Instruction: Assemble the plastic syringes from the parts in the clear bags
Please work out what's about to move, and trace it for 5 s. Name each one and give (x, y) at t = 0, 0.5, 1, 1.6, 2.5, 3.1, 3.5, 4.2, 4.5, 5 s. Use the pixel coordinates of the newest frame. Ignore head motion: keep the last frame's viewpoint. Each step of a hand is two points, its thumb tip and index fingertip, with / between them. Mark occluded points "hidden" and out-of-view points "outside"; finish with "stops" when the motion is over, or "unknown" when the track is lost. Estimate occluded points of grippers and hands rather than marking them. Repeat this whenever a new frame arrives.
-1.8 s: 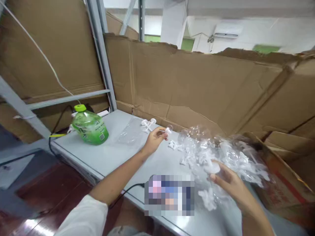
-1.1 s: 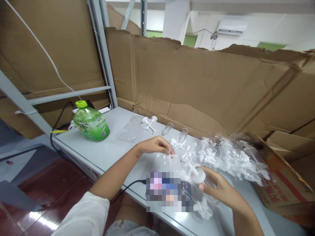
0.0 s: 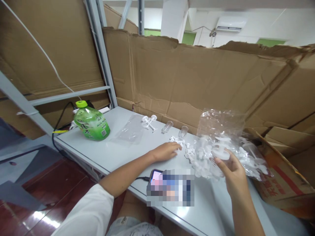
clear bag of syringe parts: (217, 148) (193, 172) (202, 161) (186, 168) (190, 178) (189, 174) (188, 174) (184, 178) (183, 180) (182, 182)
left hand: (177, 154)/(182, 152) (174, 147)/(176, 144) (174, 140)/(182, 136) (183, 156)/(187, 151) (192, 162)/(194, 153) (192, 151)/(194, 150) (195, 157)/(194, 156) (193, 154)/(190, 152) (194, 157)/(195, 152) (199, 163)/(193, 159)
right hand: (216, 157)/(221, 146) (200, 175)/(194, 162) (207, 164)/(204, 153) (191, 164)/(178, 157) (201, 159)/(199, 158) (200, 158)/(199, 156) (198, 159)/(196, 157) (202, 159)/(200, 155) (199, 159)/(199, 157) (195, 161)/(196, 161)

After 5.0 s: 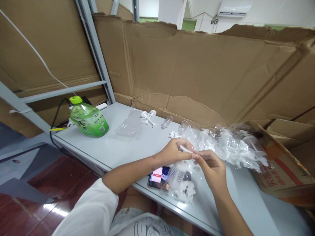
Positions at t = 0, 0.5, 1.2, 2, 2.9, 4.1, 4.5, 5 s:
clear bag of syringe parts: (182, 177) (181, 179) (181, 178) (195, 178) (191, 166) (186, 152) stops
left hand: (199, 158)/(194, 154) (192, 148)/(194, 149) (185, 146)/(189, 147) (180, 147)/(185, 147) (185, 161)/(184, 134) (183, 145)/(188, 137) (183, 142)/(185, 137) (182, 142)/(180, 141)
right hand: (196, 155)/(196, 156) (200, 154)/(195, 154) (200, 156)/(197, 148) (209, 152)/(209, 153) (204, 152)/(208, 150) (205, 152)/(201, 144) (198, 151)/(199, 150) (199, 150)/(199, 149)

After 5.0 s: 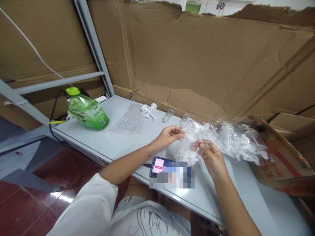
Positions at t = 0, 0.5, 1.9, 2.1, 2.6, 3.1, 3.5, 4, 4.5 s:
clear bag of syringe parts: (188, 147) (187, 148) (188, 153) (188, 154) (190, 155) (192, 152) (191, 154) (201, 147) (203, 145)
left hand: (184, 135)/(182, 135) (184, 135)/(181, 136) (181, 131)/(179, 137) (181, 131)/(179, 137) (184, 135)/(181, 137) (182, 135)/(187, 131) (185, 139)/(188, 136) (181, 147)/(187, 141) (165, 172)/(173, 173)
right hand: (201, 144)/(201, 142) (202, 145)/(202, 143) (198, 146)/(197, 145) (199, 146)/(197, 145) (200, 145)/(198, 144) (204, 145)/(202, 144) (203, 145)/(199, 145) (215, 141)/(213, 141) (217, 140)/(215, 140)

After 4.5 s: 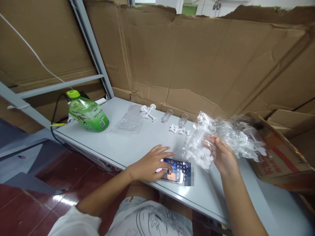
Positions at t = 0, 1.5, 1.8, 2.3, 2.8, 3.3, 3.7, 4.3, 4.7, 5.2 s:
clear bag of syringe parts: (201, 143) (200, 143) (200, 142) (202, 142) (247, 133) (241, 130) (238, 135) (235, 135) (240, 135) (240, 135)
empty clear plastic bag: (129, 118) (129, 118) (129, 118) (129, 118) (129, 118) (129, 118) (129, 118) (129, 118) (129, 117) (136, 121)
left hand: (165, 170)/(173, 171) (165, 157)/(171, 157) (164, 156)/(171, 157) (169, 151)/(175, 150) (170, 125)/(174, 125) (163, 124)/(166, 122) (162, 124)/(165, 121) (162, 123)/(164, 120) (146, 118)/(141, 112) (153, 128)/(154, 123)
right hand: (215, 138)/(213, 137) (213, 138)/(210, 138) (214, 138)/(211, 138) (216, 138)/(213, 137) (261, 132)/(259, 129) (251, 118)/(252, 119) (250, 124)/(256, 119) (238, 119)/(239, 115) (206, 140)/(203, 132) (200, 149)/(198, 144)

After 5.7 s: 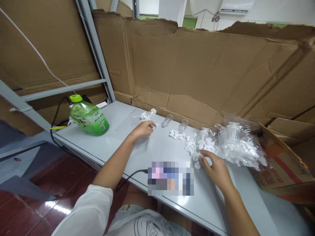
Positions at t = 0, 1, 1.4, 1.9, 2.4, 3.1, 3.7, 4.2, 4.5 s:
clear ribbed syringe barrel: (167, 121) (172, 117) (197, 150) (206, 148) (206, 149) (201, 150) (198, 151) stops
small white nozzle tip: (172, 134) (172, 134) (172, 134) (172, 134) (177, 138) (180, 136) (180, 143) stops
left hand: (152, 130)/(156, 127) (171, 122)/(171, 114) (186, 153)/(197, 139) (173, 138)/(175, 136) (173, 138)/(177, 135) (184, 134)/(182, 134) (184, 146)/(185, 142) (184, 143)/(183, 147) (183, 144)/(185, 143)
right hand: (202, 156)/(199, 152) (203, 155)/(202, 146) (202, 156)/(204, 145) (208, 153)/(211, 146) (207, 153)/(211, 146) (203, 157)/(208, 148) (199, 158)/(204, 148) stops

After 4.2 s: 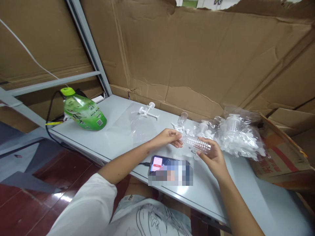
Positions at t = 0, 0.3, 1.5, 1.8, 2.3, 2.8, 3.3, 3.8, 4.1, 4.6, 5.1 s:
small white nozzle tip: (180, 137) (181, 137) (183, 138) (184, 138) (184, 138) (184, 141) (182, 141) (181, 141) (182, 144) (183, 140) (183, 144)
left hand: (184, 136)/(183, 140) (183, 137)/(185, 136) (184, 140)/(184, 138) (183, 142)/(185, 137) (184, 146)/(188, 135) (184, 147)/(186, 143) (184, 145)/(185, 142) (184, 140)/(181, 141) (185, 148)/(182, 145) (185, 140)/(183, 140) (183, 148)/(183, 146)

